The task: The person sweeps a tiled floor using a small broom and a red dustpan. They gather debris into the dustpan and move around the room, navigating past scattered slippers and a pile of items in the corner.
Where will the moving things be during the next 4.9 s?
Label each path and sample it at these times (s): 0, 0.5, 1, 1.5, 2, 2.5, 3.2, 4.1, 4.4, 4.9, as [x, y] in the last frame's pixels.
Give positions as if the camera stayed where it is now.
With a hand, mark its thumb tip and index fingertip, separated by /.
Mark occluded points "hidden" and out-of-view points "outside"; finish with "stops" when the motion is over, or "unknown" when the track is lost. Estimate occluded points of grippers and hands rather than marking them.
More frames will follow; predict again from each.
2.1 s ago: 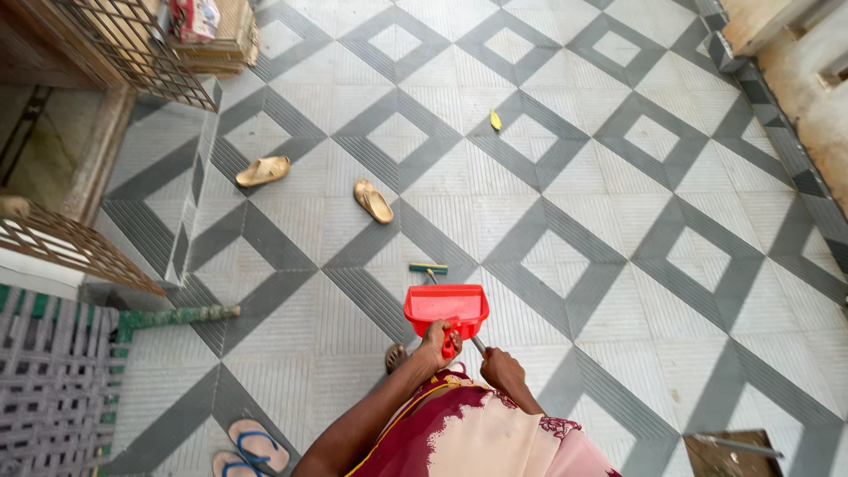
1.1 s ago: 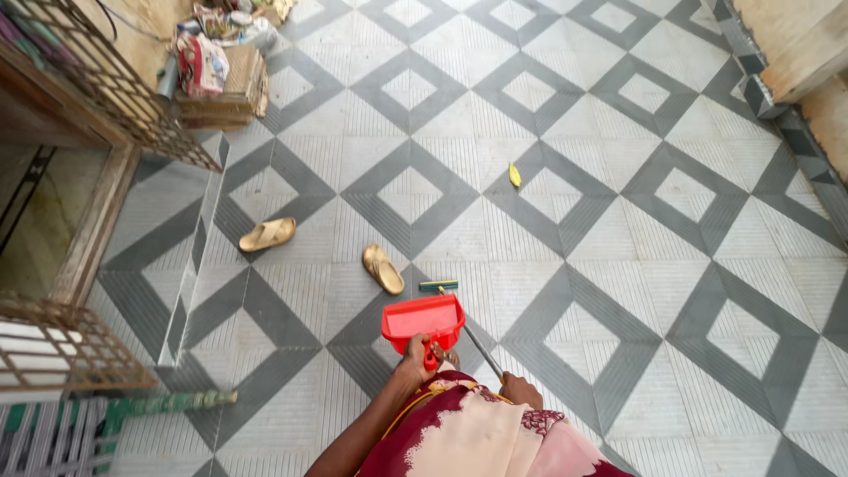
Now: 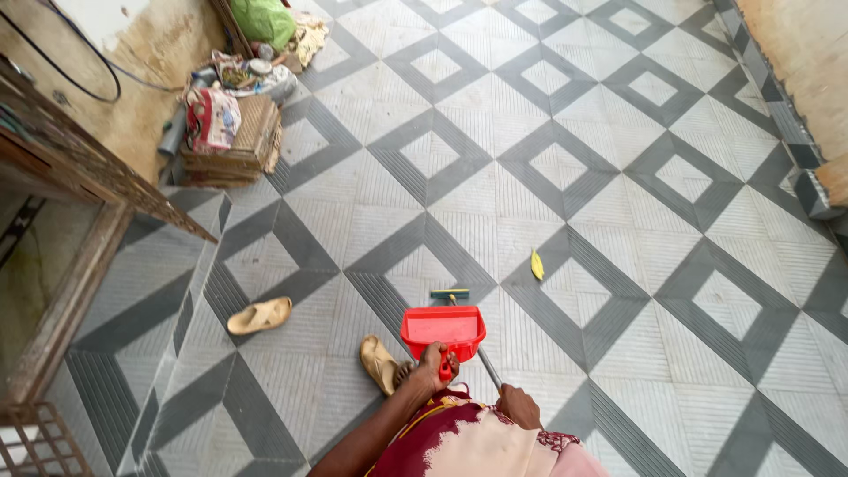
red plastic dustpan: [443, 330] [433, 282] [445, 216] [461, 184] [463, 148] [437, 100] [419, 79] [454, 43] [454, 34] [443, 2]
small green broom with metal handle: [450, 295] [443, 232] [451, 196] [459, 162] [456, 119] [444, 86] [443, 70] [454, 31] [456, 24] outside
left hand: [449, 342]/[448, 348] [440, 292]/[438, 298] [451, 231]/[451, 234] [467, 196]/[467, 198] [468, 156]/[467, 157] [438, 111]/[439, 112] [422, 89]/[424, 91] [458, 51]/[458, 51] [458, 41]/[458, 41] [445, 10]/[446, 10]
right hand: [499, 390]/[502, 388] [486, 323]/[487, 319] [502, 265]/[501, 267] [505, 223]/[507, 227] [496, 172]/[498, 180] [479, 127]/[481, 136] [475, 113]/[475, 115] [491, 71]/[489, 75] [491, 61]/[490, 63] [474, 29]/[474, 35]

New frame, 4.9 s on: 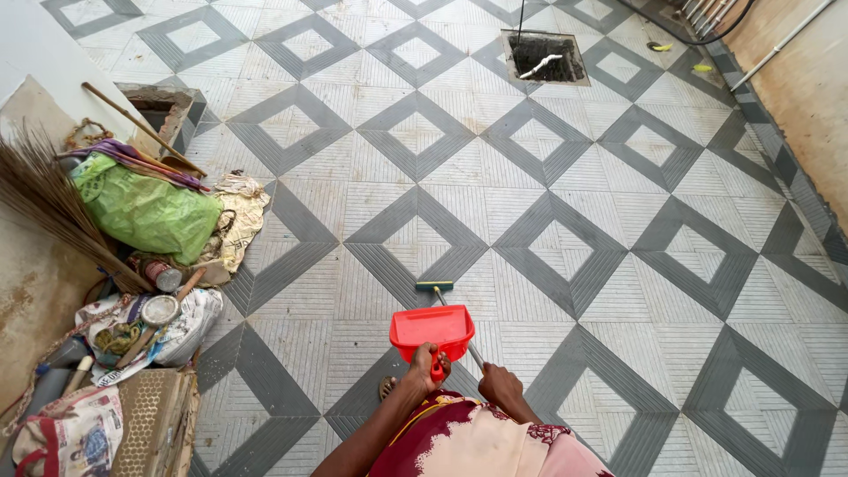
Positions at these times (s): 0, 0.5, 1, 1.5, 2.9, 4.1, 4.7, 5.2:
red plastic dustpan: [432, 330] [412, 285] [390, 244] [397, 228] [268, 270] [232, 310] [205, 403] [239, 442]
small green broom with metal handle: [436, 288] [413, 259] [392, 222] [364, 207] [227, 283] [210, 380] [202, 472] outside
left hand: [437, 344]/[439, 349] [414, 300]/[417, 306] [400, 254]/[403, 256] [410, 232]/[413, 235] [283, 263]/[286, 260] [237, 295]/[241, 292] [215, 380]/[217, 377] [242, 420]/[239, 417]
right hand: [489, 382]/[488, 379] [471, 340]/[470, 334] [470, 280]/[466, 274] [463, 227]/[455, 225] [337, 217]/[324, 227] [251, 247]/[235, 267] [221, 325]/[210, 341] [213, 360]/[198, 384]

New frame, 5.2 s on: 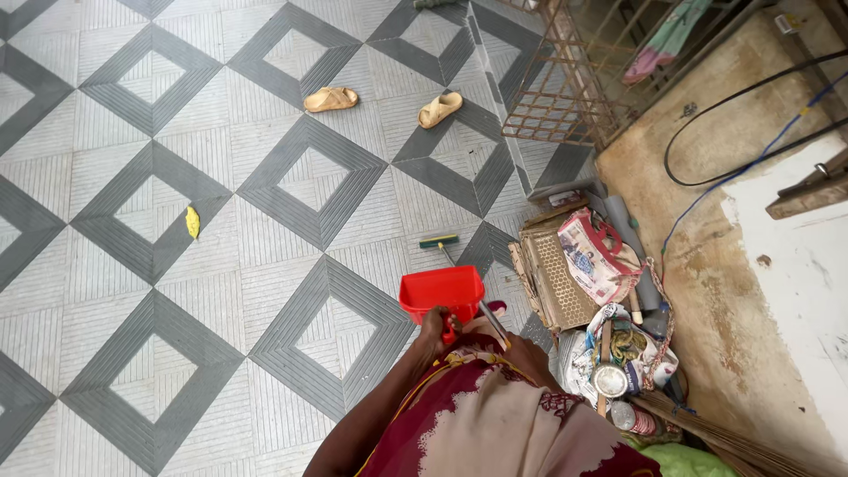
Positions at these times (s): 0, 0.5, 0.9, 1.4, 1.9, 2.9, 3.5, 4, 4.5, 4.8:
red plastic dustpan: [441, 291] [447, 236] [452, 194] [415, 145] [366, 92] outside outside outside outside outside
small green broom with metal handle: [440, 244] [437, 188] [434, 150] [403, 99] [368, 57] outside outside outside outside outside
left hand: [448, 308]/[450, 310] [455, 248]/[457, 250] [460, 206]/[461, 209] [424, 152]/[423, 156] [373, 106]/[373, 107] [386, 11]/[387, 11] outside outside outside outside
right hand: [495, 352]/[500, 328] [499, 273]/[495, 255] [506, 222]/[500, 215] [464, 166]/[459, 164] [425, 120]/[424, 117] [427, 21]/[429, 26] outside outside outside outside

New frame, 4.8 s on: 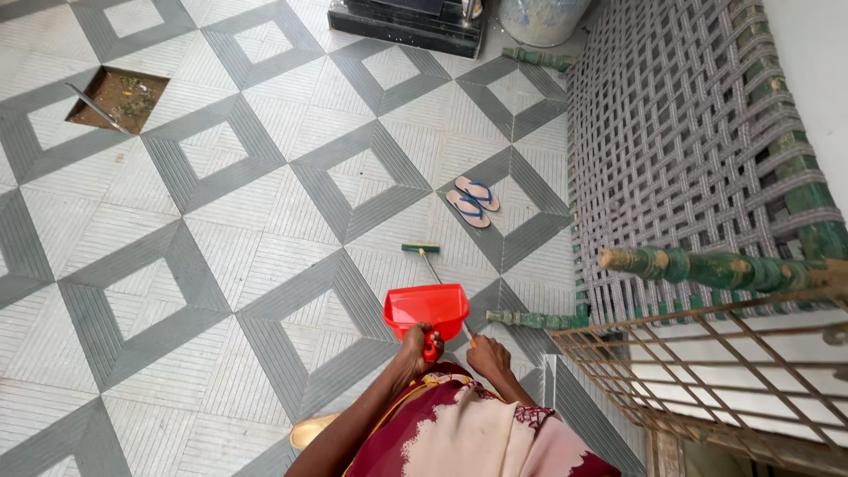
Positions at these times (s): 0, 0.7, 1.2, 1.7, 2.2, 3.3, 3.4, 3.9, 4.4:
red plastic dustpan: [425, 309] [417, 229] [383, 176] [372, 151] [394, 104] [397, 18] [395, 13] outside outside
small green broom with metal handle: [421, 250] [404, 187] [392, 139] [392, 121] [401, 74] [385, 7] outside outside outside
left hand: [432, 324]/[432, 329] [423, 238]/[424, 241] [387, 187]/[388, 190] [377, 164]/[377, 166] [399, 115]/[400, 116] [402, 26]/[403, 25] [400, 20]/[402, 20] [404, 7]/[406, 7] outside
right hand: [474, 351]/[475, 340] [456, 277]/[454, 261] [434, 218]/[434, 210] [427, 192]/[433, 189] [447, 138]/[446, 133] [441, 50]/[440, 52] [435, 43]/[434, 41] [426, 14]/[426, 17] outside

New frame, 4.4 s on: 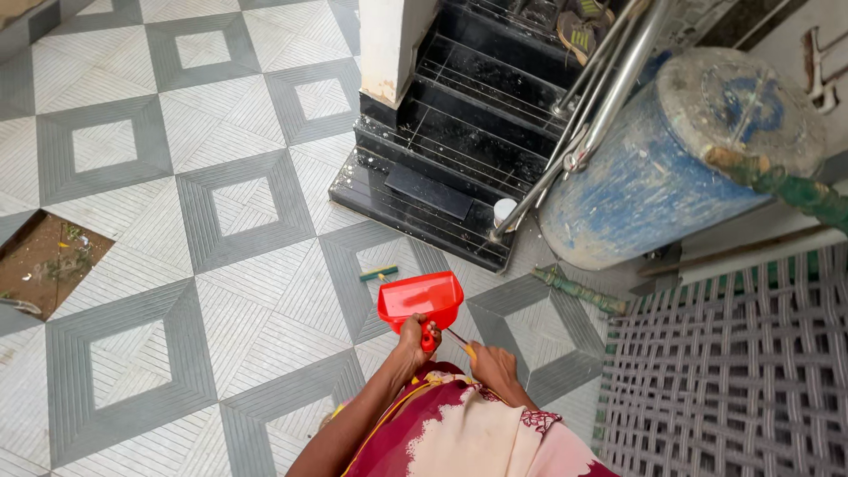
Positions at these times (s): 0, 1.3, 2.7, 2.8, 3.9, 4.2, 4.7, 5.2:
red plastic dustpan: [420, 299] [330, 212] [292, 219] [285, 217] [229, 329] [226, 368] [186, 407] [113, 450]
small green broom with metal handle: [380, 276] [386, 242] [238, 228] [246, 233] [180, 367] [185, 397] [141, 468] outside
left hand: [426, 313]/[429, 319] [341, 222]/[345, 223] [304, 212]/[307, 209] [300, 211]/[305, 210] [242, 315]/[247, 313] [237, 351]/[241, 348] [194, 389]/[200, 384] [124, 430]/[130, 423]
right hand: [475, 359]/[472, 347] [396, 257]/[399, 247] [342, 179]/[328, 181] [344, 179]/[330, 182] [262, 263]/[256, 267] [255, 284]/[252, 289] [208, 329]/[204, 333] [146, 355]/[139, 360]

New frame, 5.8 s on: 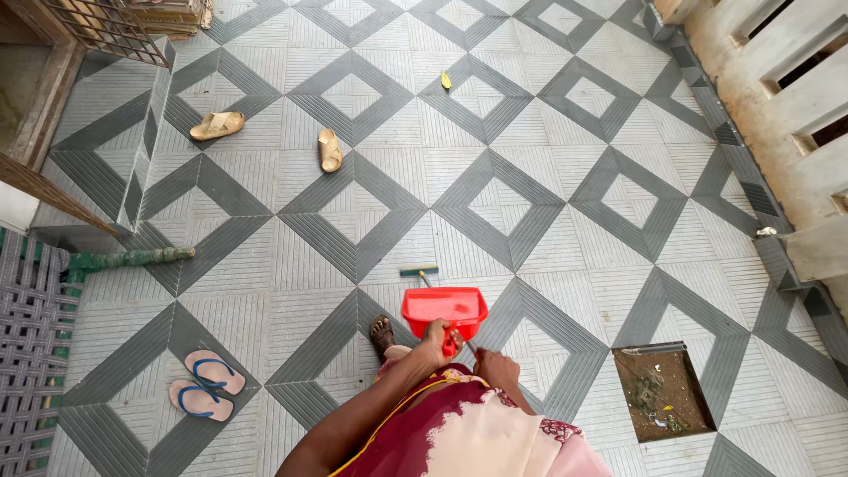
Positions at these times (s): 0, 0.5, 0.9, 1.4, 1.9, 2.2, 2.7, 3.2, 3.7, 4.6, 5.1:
red plastic dustpan: [444, 309] [411, 240] [384, 220] [369, 176] [397, 124] [387, 105] [362, 49] [366, 29] outside outside outside
small green broom with metal handle: [420, 273] [402, 203] [392, 179] [393, 155] [395, 103] [387, 82] [371, 30] [369, 12] outside outside outside
left hand: [452, 320]/[452, 326] [417, 250]/[418, 254] [389, 232]/[388, 236] [374, 187]/[376, 191] [402, 135]/[402, 138] [394, 112]/[394, 114] [367, 57]/[368, 58] [368, 38]/[367, 39] outside outside outside
right hand: [478, 360]/[480, 356] [450, 282]/[451, 283] [435, 252]/[439, 253] [439, 212]/[441, 215] [447, 155]/[447, 160] [432, 134]/[434, 138] [400, 83]/[403, 89] [403, 58]/[407, 66] [423, 22]/[428, 27] outside outside

